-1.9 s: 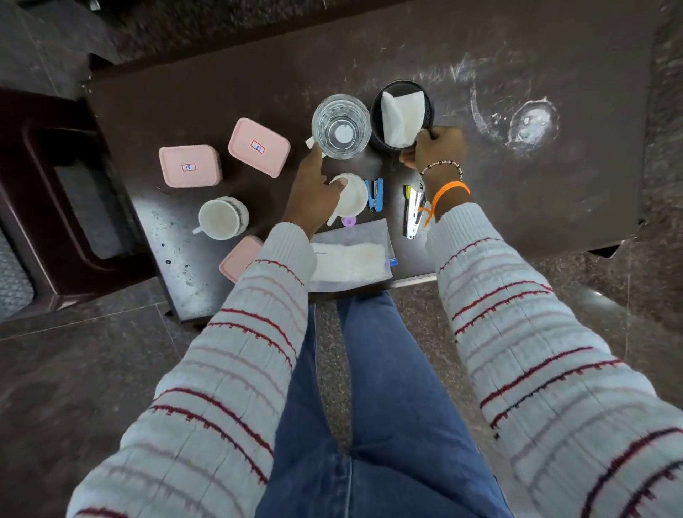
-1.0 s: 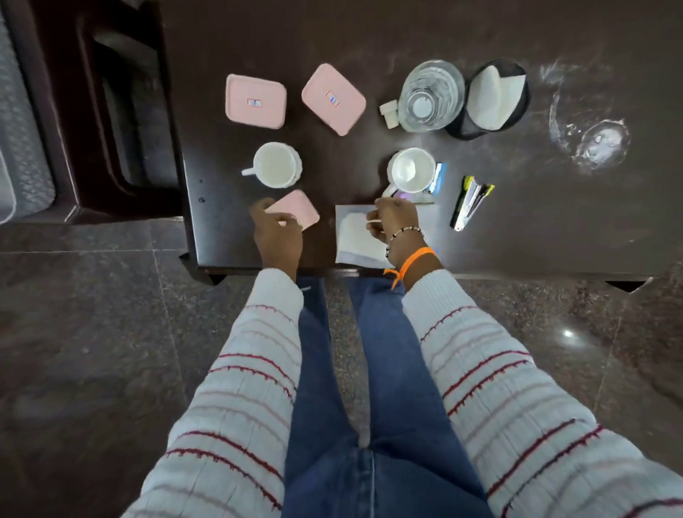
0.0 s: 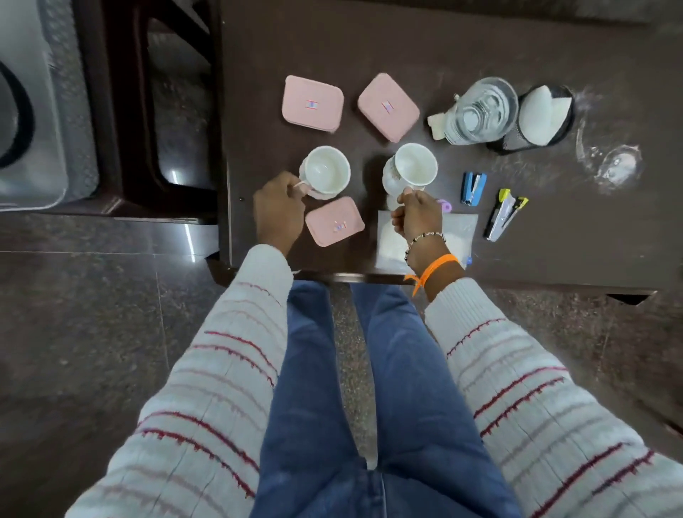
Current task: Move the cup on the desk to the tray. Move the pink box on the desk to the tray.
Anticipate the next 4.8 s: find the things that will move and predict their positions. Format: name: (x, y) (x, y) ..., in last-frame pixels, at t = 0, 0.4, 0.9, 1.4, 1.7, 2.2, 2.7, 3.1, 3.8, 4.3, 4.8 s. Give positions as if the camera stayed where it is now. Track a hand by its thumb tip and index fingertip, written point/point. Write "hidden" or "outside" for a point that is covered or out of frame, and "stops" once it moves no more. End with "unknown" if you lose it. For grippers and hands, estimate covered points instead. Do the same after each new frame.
white cup: (324, 172) (122, 168) outside (45, 151) (20, 150) stops
white cup: (411, 170) (208, 121) outside outside (4, 66) (12, 71) stops
pink box: (334, 221) (334, 221) (334, 221) (334, 221) (334, 221) (334, 221) (334, 221) (335, 219) (319, 205) (48, 112) outside
pink box: (388, 107) (388, 107) (388, 107) (388, 107) (388, 107) (388, 107) (388, 107) (388, 107) (380, 128) (151, 90) (110, 72)
left hand: (295, 184)/(297, 188) (122, 210)/(130, 216) outside (22, 184)/(29, 183) (20, 186)/(15, 186) (96, 199)/(107, 204) (291, 232)/(287, 222) (308, 219)/(300, 205) (293, 224)/(287, 217) (24, 153)/outside outside
right hand: (407, 192)/(398, 202) (228, 156)/(213, 183) outside (8, 79)/(39, 89) (18, 98)/(47, 85) (139, 159)/(126, 162) (357, 217)/(342, 215) (400, 149)/(394, 153) (390, 160)/(389, 160) (178, 132)/(161, 128) (131, 112)/(111, 107)

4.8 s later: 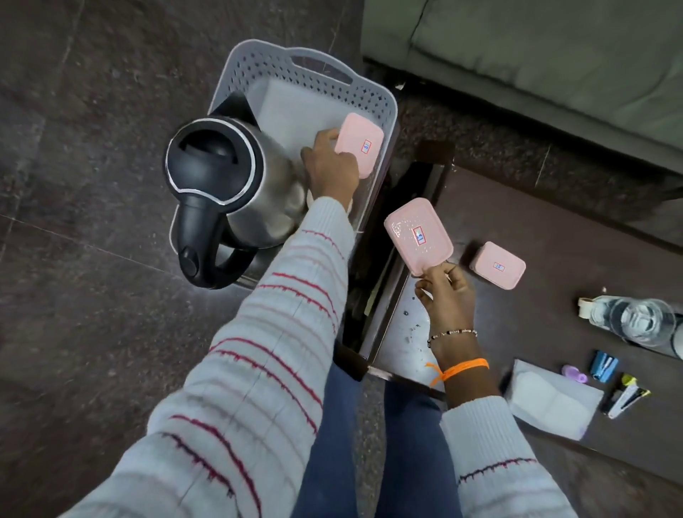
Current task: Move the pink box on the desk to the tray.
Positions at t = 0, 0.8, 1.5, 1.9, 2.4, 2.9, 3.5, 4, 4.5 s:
pink box: (359, 145) (353, 156) (349, 164) stops
pink box: (418, 236) (361, 139) (354, 143) stops
pink box: (498, 265) (498, 265) (498, 265) (498, 265) (494, 263) (507, 296) (461, 283) (335, 106) (320, 119)
small purple item: (574, 374) (574, 374) (574, 374) (574, 374) (574, 374) (572, 373) (500, 317) (408, 270) (406, 211)
left hand: (333, 162)/(337, 136) (337, 144)/(356, 146) (398, 224)/(412, 212) (497, 301)/(499, 301) (501, 286)/(492, 279) (506, 314)/(501, 307) (446, 302)/(452, 298) (313, 119)/(295, 93) (298, 120)/(286, 114)
right hand: (425, 268)/(427, 269) (346, 165)/(344, 167) (431, 254)/(412, 247) (539, 339)/(519, 331) (573, 369)/(556, 359) (590, 385)/(579, 372) (518, 322)/(501, 313) (420, 272)/(409, 266) (416, 223)/(409, 205)

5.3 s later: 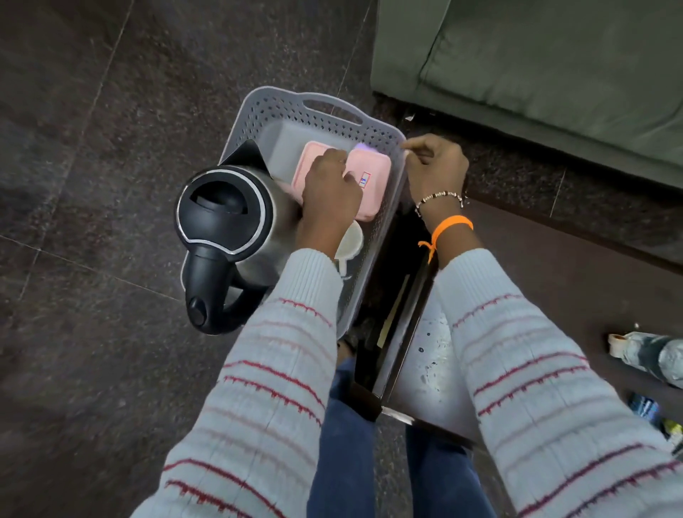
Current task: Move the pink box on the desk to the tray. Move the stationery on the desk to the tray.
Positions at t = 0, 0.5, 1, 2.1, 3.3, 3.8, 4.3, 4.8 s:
blue stapler: (644, 407) (644, 407) (644, 407) (653, 416) (334, 284) (323, 292) (345, 263) (358, 189)
yellow and silver stapler: (672, 434) (672, 434) (672, 434) (668, 437) (379, 218) (283, 142) (282, 151) (282, 151)
left hand: (340, 175)/(343, 155) (452, 314)/(464, 303) (587, 422)/(594, 420) (654, 425)/(641, 407) (346, 294)/(332, 302) (327, 296)/(314, 291) (342, 274)/(339, 256) (349, 218)/(337, 187)
right hand: (410, 154)/(402, 147) (497, 304)/(493, 299) (644, 445)/(638, 434) (668, 451)/(675, 452) (381, 243)/(383, 229) (281, 149)/(295, 148) (343, 244)/(335, 239) (355, 167)/(347, 161)

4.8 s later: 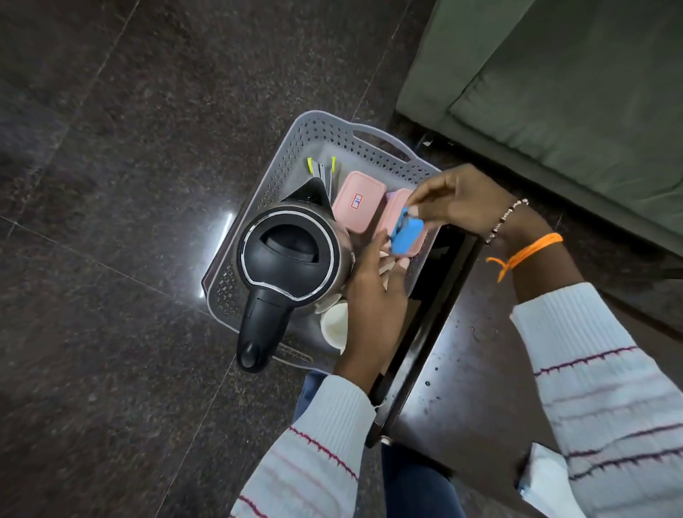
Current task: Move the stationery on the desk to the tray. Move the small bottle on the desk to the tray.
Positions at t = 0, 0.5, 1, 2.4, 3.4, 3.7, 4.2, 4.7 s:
blue stapler: (406, 233) (387, 166) (377, 178) stops
small cream bottle: (606, 396) (606, 396) (606, 396) (604, 397) (532, 425) (426, 354) (395, 250) (436, 180)
left hand: (399, 264)/(389, 230) (396, 285)/(403, 276) (408, 294)/(428, 289) (608, 416)/(610, 393) (536, 438)/(543, 403) (401, 365)/(408, 352) (363, 321)/(372, 309) (391, 296)/(399, 280)
right hand: (409, 212)/(401, 205) (387, 150)/(409, 146) (458, 242)/(461, 244) (618, 483)/(610, 474) (548, 427)/(539, 412) (444, 356)/(435, 344) (394, 263)/(398, 242) (445, 192)/(444, 165)

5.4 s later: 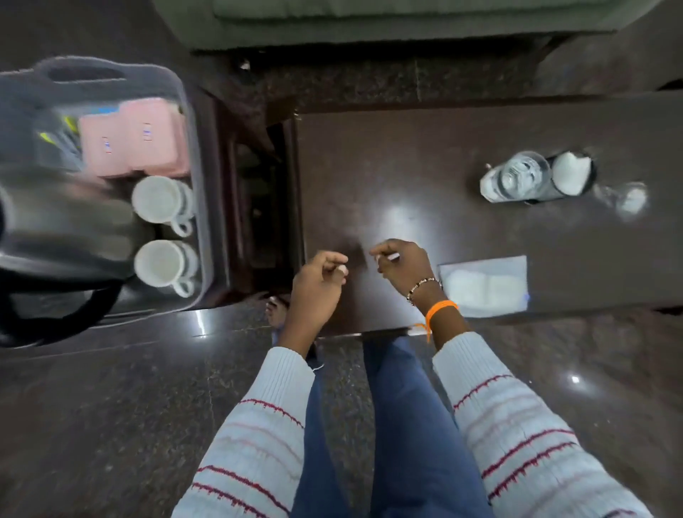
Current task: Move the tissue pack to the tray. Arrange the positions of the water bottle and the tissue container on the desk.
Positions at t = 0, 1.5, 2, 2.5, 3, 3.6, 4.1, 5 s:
tissue pack in clear pouch: (485, 287) (486, 292) (354, 287) (258, 213) (24, 112) (27, 136) (37, 130) hidden
left hand: (340, 268)/(348, 260) (452, 284)/(450, 272) (354, 291)/(338, 277) (197, 279)/(195, 271) (167, 257)/(171, 247) (164, 250)/(171, 240) (202, 238)/(206, 227) (535, 228)/(527, 220)
right hand: (382, 259)/(371, 256) (479, 279)/(484, 274) (391, 301)/(389, 281) (323, 218)/(334, 203) (128, 111)/(119, 93) (119, 148)/(125, 127) (236, 213)/(232, 205) (586, 229)/(577, 225)

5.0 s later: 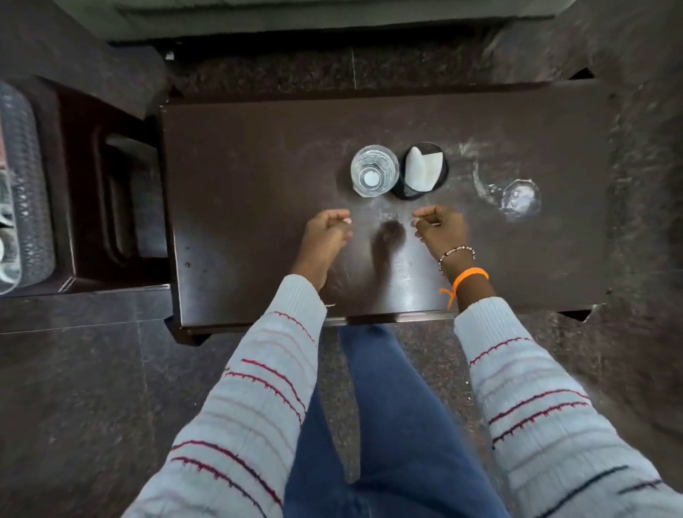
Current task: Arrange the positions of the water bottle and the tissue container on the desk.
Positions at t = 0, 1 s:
left hand: (346, 222)/(349, 214) (370, 192)/(354, 177)
right hand: (418, 224)/(415, 220) (420, 182)/(411, 171)

